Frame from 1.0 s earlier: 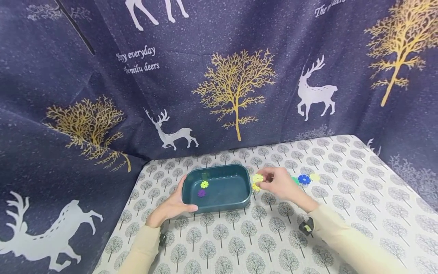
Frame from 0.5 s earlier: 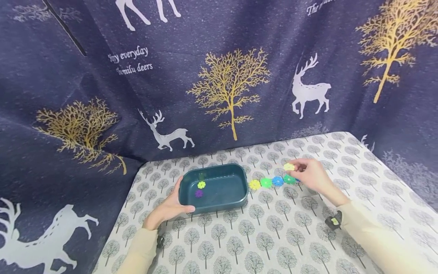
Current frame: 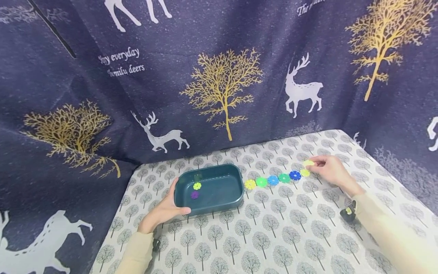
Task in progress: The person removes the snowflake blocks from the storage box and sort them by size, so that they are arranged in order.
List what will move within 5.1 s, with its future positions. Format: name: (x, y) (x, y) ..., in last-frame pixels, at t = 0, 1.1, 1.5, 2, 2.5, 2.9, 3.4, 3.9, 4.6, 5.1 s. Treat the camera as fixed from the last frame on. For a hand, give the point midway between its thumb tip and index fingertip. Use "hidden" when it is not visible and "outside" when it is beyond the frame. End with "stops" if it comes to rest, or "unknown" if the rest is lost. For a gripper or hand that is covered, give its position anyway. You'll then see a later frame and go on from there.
right hand: (308, 165) (312, 169) (313, 167) (294, 157) (256, 166) (225, 176) (198, 185) (190, 195) (192, 197) (194, 199)

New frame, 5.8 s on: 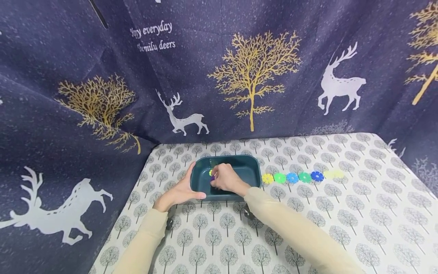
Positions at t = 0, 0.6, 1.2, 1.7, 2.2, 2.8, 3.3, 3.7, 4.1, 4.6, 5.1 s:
purple snowflake block: (216, 176) (220, 176) (238, 166) (260, 162) (282, 160) (320, 161) (345, 163) (352, 168) (349, 173) stops
right hand: (210, 181) (218, 179) (237, 169) (260, 165) (282, 162) (319, 162) (345, 164) (353, 169) (352, 173) stops

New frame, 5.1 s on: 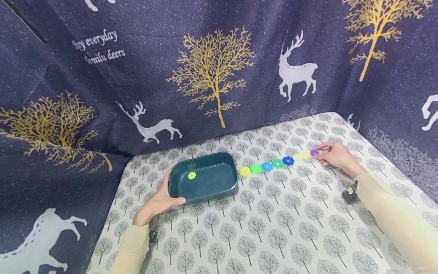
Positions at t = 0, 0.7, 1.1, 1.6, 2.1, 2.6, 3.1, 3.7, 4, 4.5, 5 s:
right hand: (316, 153) (293, 147) (253, 155) (215, 167) (198, 168) (192, 174) (190, 177) (190, 181) (188, 180) stops

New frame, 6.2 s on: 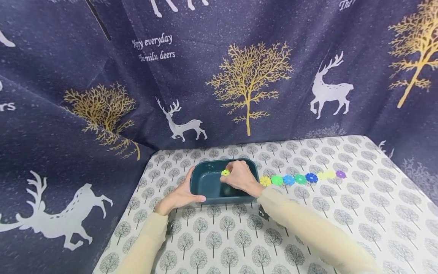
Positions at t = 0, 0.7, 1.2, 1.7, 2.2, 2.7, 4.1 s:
yellow-green snowflake block: (225, 173) (246, 171) (267, 163) (300, 155) (339, 156) (358, 166) (351, 171)
right hand: (223, 175) (244, 173) (265, 164) (297, 156) (336, 155) (356, 169) (352, 167)

